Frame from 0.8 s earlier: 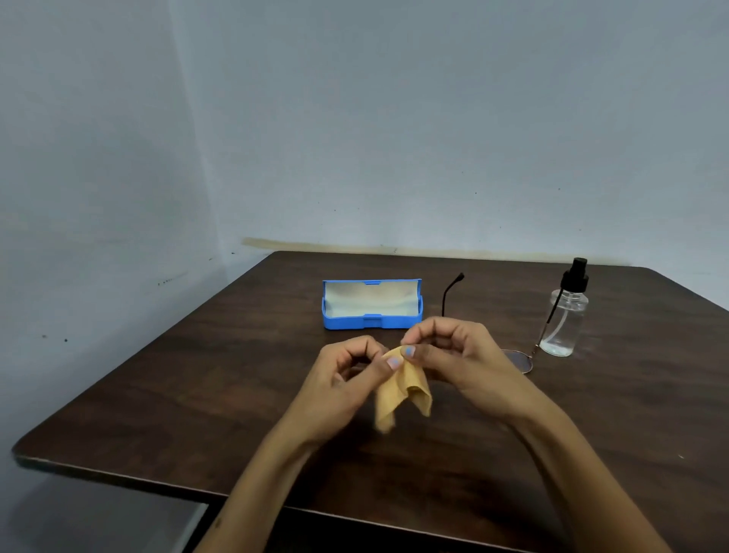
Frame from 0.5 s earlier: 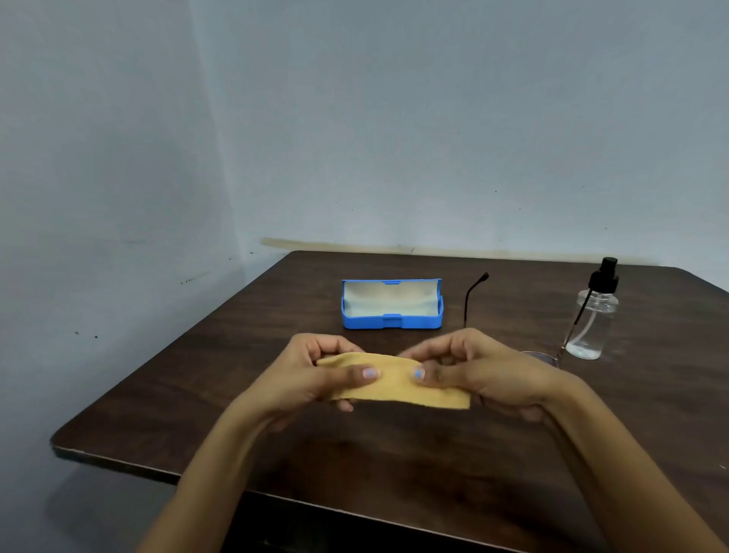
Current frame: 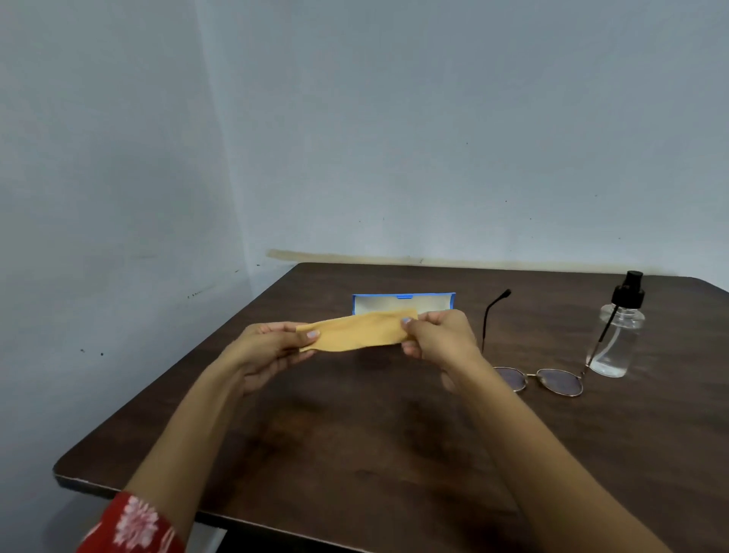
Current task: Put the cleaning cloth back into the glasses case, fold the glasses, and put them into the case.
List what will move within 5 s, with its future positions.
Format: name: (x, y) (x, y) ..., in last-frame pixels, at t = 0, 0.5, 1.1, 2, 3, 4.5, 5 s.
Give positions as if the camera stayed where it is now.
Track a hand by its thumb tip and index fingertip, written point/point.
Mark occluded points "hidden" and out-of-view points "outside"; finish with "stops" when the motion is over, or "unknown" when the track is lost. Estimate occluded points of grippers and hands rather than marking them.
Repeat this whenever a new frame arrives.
yellow cleaning cloth: (359, 332) (401, 318) (402, 326) (408, 328) stops
metal-framed glasses: (532, 376) (532, 376) (532, 376) (530, 376) (517, 375) (425, 333) (404, 315)
left hand: (320, 336)/(319, 333) (372, 309)/(365, 317) (362, 323)/(359, 314) (484, 365)/(467, 339) (479, 363)/(488, 366) (380, 337)/(380, 334) (364, 321)/(361, 317)
right hand: (403, 318)/(403, 334) (444, 309)/(450, 314) (446, 322)/(448, 312) (633, 363)/(614, 349) (597, 372)/(587, 367) (473, 334)/(469, 333) (443, 318)/(442, 313)

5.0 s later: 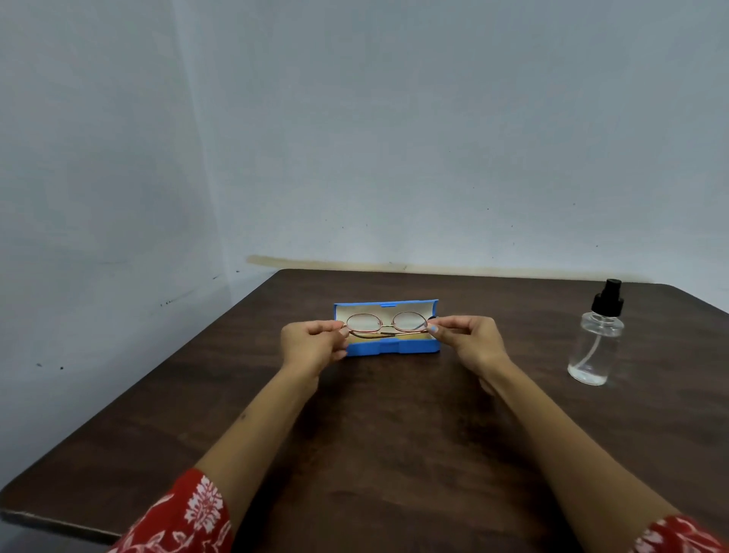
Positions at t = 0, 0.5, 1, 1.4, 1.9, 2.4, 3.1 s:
blue glasses case: (386, 330) (386, 330) (386, 330) (399, 331) (457, 340) stops
left hand: (345, 331)/(343, 327) (341, 326)/(341, 321) (346, 302)/(329, 304) (350, 284)/(349, 295) (422, 301)/(402, 309) (428, 324)/(403, 315) (431, 332)/(406, 316)
right hand: (426, 327)/(426, 323) (422, 326)/(424, 324) (435, 313)/(453, 302) (438, 291)/(443, 297) (491, 306)/(508, 314) (483, 331)/(503, 315) (479, 341)/(506, 316)

